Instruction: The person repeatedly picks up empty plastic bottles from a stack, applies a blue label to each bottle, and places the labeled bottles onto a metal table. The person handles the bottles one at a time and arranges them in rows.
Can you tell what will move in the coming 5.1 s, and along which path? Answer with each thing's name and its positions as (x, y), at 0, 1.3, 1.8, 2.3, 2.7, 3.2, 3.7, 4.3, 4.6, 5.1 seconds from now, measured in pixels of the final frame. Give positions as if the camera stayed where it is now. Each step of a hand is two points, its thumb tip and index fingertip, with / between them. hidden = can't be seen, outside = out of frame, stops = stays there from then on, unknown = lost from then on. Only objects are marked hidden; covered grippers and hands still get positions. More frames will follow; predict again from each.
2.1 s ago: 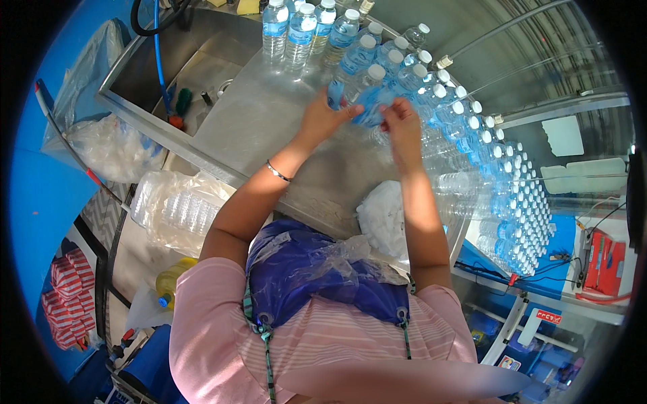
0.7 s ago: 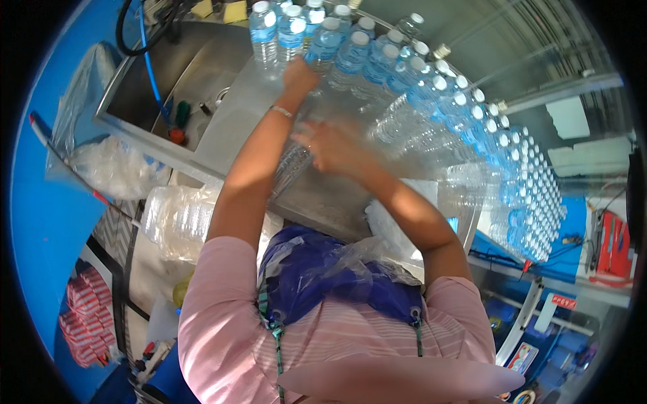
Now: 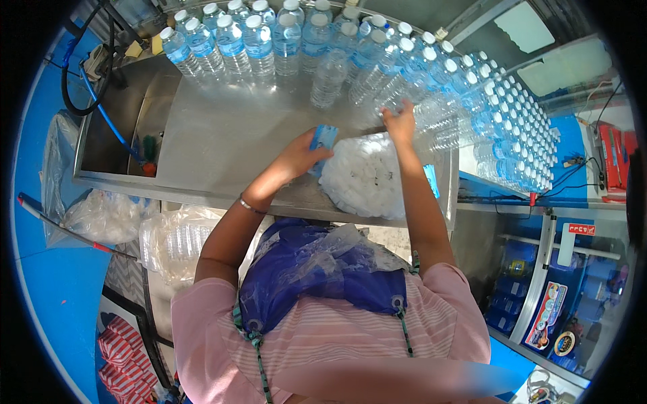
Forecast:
empty clear bottle: hidden hidden hidden hidden hidden hidden hidden (292, 104) (263, 71) (270, 74)
bunch of blue labels: (322, 146) (427, 196) hidden hidden hidden hidden (428, 192) stops
left hand: (330, 151)/(332, 137) (204, 232)/(207, 227) (231, 243)/(230, 240) (244, 244)/(233, 238) (237, 248)/(226, 242) (224, 259)/(212, 255) (225, 177)/(207, 154) (309, 124)/(284, 95) (279, 86)/(248, 72) (332, 91)/(302, 68)
right hand: (381, 109)/(404, 102) (426, 182)/(434, 175) (235, 243)/(229, 243) (251, 236)/(245, 233) (247, 231)/(245, 229) (214, 253)/(203, 238) (322, 152)/(348, 117) (383, 154)/(385, 138) (377, 173)/(381, 165) (365, 129)/(366, 123)

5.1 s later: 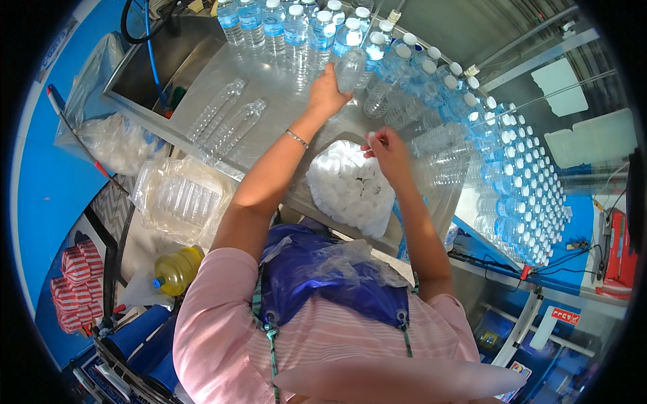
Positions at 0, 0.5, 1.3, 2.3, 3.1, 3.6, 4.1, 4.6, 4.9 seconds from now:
clear water bottle: (350, 71) (328, 118) (315, 116) (286, 59) stops
clear water bottle: hidden hidden hidden hidden hidden hidden (445, 136) (319, 98) (317, 96)
empty clear bottle: (298, 63) (298, 63) (353, 82) (347, 75) (350, 75) (416, 135) hidden hidden hidden
empty clear bottle: hidden hidden hidden hidden hidden hidden (442, 169) (446, 138) (444, 135)
white bottle cap: (372, 137) (347, 83) hidden (283, 33) stops
left hand: (350, 96)/(330, 67) (330, 135)/(317, 101) (337, 99)/(335, 70) (281, 75)/(264, 60) (336, 108)/(331, 84) (343, 111)/(336, 90) (431, 154)/(432, 119) (330, 120)/(305, 92) (324, 117)/(303, 92)
right hand: (368, 138)/(372, 134) (350, 81)/(345, 76) (323, 114)/(321, 91) (347, 74)/(369, 59) (349, 89)/(373, 70) (428, 141)/(450, 129) (458, 155)/(474, 151) (445, 136)/(467, 128) (450, 129)/(474, 124)

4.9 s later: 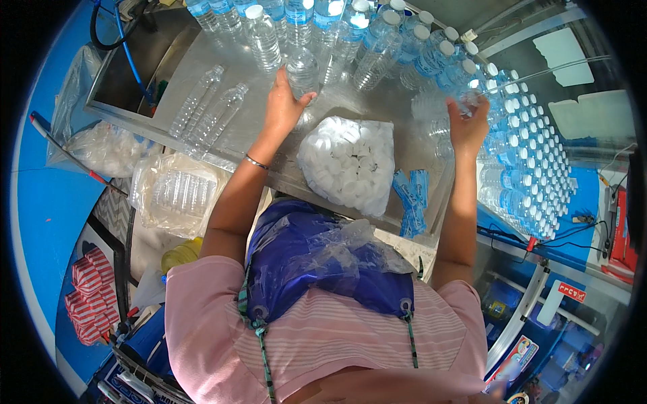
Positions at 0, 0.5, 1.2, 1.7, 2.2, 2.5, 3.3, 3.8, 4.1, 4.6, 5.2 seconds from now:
clear water bottle: (301, 73) (301, 77) (301, 77) (301, 77) (306, 81) (310, 83) (303, 75) (304, 64) (311, 72) (304, 76) (304, 76)
empty clear bottle: (443, 105) (438, 106) (459, 145) (449, 139) (437, 113) (437, 111) hidden hidden hidden hidden hidden
blue sleeve label: hidden hidden hidden hidden hidden hidden (342, 141) (298, 60) (302, 74) stops
white bottle cap: hidden hidden (398, 113) (428, 119) (326, 54) (304, 56) (311, 57) (312, 57) (312, 57) (302, 57) (302, 57)
left hand: (311, 93)/(285, 70) (367, 162)/(368, 159) (397, 109)/(399, 111) (431, 110)/(433, 109) (331, 65)/(344, 48) (311, 67)/(316, 45) (344, 132)/(356, 121) (316, 81)/(294, 32) (318, 92)/(300, 47) (304, 124)/(300, 104) (336, 153)/(339, 138)
right hand: (449, 98)/(475, 93) (445, 101)/(472, 95) (452, 112)/(426, 114) (460, 137)/(460, 130) (436, 105)/(463, 98) (438, 132)/(466, 122) (355, 128)/(363, 113) (327, 60)/(322, 51) (411, 121)/(415, 107) (427, 182)/(429, 182) (426, 174)/(429, 172)

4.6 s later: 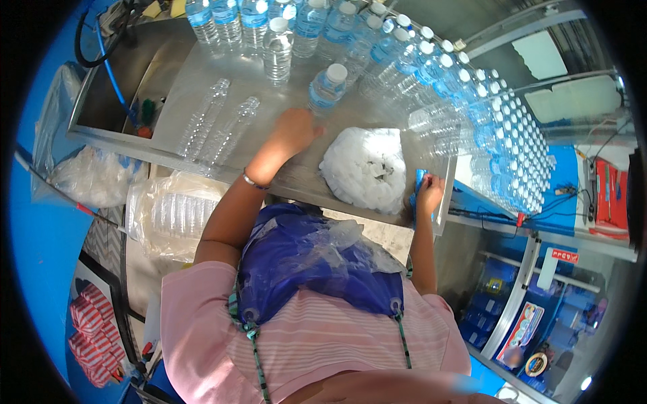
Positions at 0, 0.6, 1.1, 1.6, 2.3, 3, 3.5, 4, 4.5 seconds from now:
clear water bottle: (277, 52) (277, 52) (277, 52) (277, 52) (277, 52) (281, 34) (238, 98) (255, 66) (190, 39)
blue sleeve label: (420, 184) (419, 184) (341, 132) (283, 90) (287, 23) (264, 44) (226, 69) (243, 67) (187, 40)
flat blue label: hidden hidden hidden (266, 118) (290, 169) stops
white bottle cap: (278, 25) (278, 25) (278, 25) (278, 25) (285, 12) outside outside (198, 13) (182, 19)
left hand: (319, 135)/(311, 116) (362, 162)/(359, 147) (349, 125)/(351, 122) (284, 91)/(273, 88) (294, 70)/(265, 37) (294, 67)/(265, 26) (227, 108)/(278, 87) (258, 97)/(239, 58) (211, 48)/(180, 42)
right hand: (426, 177)/(427, 177) (427, 171)/(429, 168) (349, 118)/(360, 116) (291, 76)/(295, 75) (294, 17)/(299, 11) (291, 11)/outside outside (270, 10)/(272, 11) (337, 91)/(336, 73)

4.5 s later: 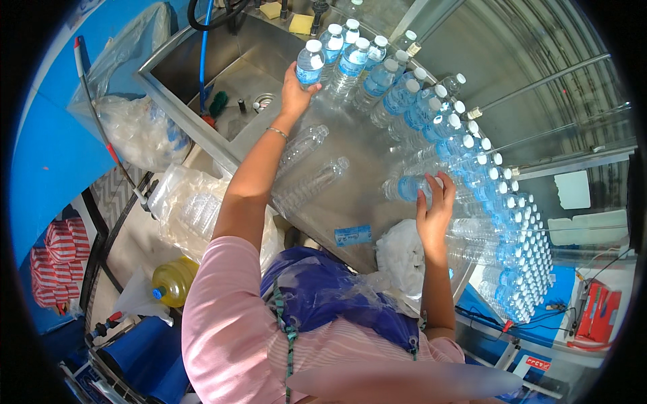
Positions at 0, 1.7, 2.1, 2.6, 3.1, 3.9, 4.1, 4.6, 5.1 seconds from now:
clear water bottle: (407, 188) (387, 166) (350, 96) (341, 81) stops
empty clear bottle: (302, 147) (302, 147) (314, 138) (305, 146) (375, 134) hidden hidden hidden hidden
empty clear bottle: (313, 184) (313, 184) (313, 184) (313, 184) (429, 204) hidden hidden hidden hidden
blue sleeve label: (411, 188) (380, 169) (352, 93) (344, 79) stops
white bottle cap: hidden (423, 141) (364, 72) (356, 57) stops
left hand: (321, 87)/(294, 63) (370, 193)/(369, 148) (323, 153)/(311, 111) (302, 167)/(291, 140) (365, 153)/(360, 123) (262, 166)/(270, 160) (210, 206)/(212, 202) (260, 252)/(261, 244) (256, 248)/(250, 244)
right hand: (422, 190)/(428, 176) (418, 129)/(415, 134) (354, 69)/(369, 67) (335, 129)/(353, 110) (422, 208)/(449, 183) (416, 222)/(420, 211) (341, 240)/(336, 236) (291, 232)/(279, 230) (290, 238)/(276, 234)

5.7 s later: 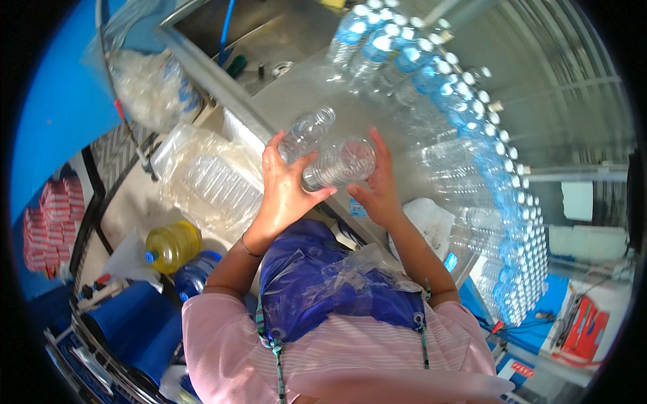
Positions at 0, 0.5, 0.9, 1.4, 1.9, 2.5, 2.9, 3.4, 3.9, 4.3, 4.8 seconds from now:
empty clear bottle: hidden (434, 110) (434, 110) (434, 110) (434, 110) (434, 110) (434, 110) (450, 147) (456, 148) (452, 146) (450, 161)
empty clear bottle: (306, 132) (379, 99) (384, 112) stops
empty clear bottle: (339, 165) (464, 195) (484, 199) (484, 199) (484, 199) hidden hidden hidden hidden hidden hidden
clear water bottle: (452, 151) (452, 151) (452, 151) (452, 147) (452, 148) (442, 164) (425, 182) (430, 185) (426, 182) (340, 130) (349, 131)
white bottle cap: hidden hidden hidden (446, 230) (438, 238) (447, 186) (451, 152) (450, 166) (447, 182) (356, 116) (366, 114)
left hand: (329, 191)/(315, 154) (376, 141)/(385, 122) (373, 157)/(389, 150) (441, 165)/(444, 128) (437, 166)/(438, 133) (428, 187)/(432, 152) (418, 147)/(422, 118) (437, 161)/(441, 134) (417, 198)/(425, 163) (353, 149)/(335, 122) (348, 179)/(336, 173)
right hand: (343, 190)/(374, 132) (467, 206)/(473, 192) (466, 209)/(456, 202) (436, 230)/(442, 219) (426, 236)/(430, 229) (438, 147)/(433, 139) (448, 153)/(443, 139) (440, 187)/(449, 171) (454, 143)/(476, 134) (458, 142)/(480, 135) (448, 155)/(431, 153)

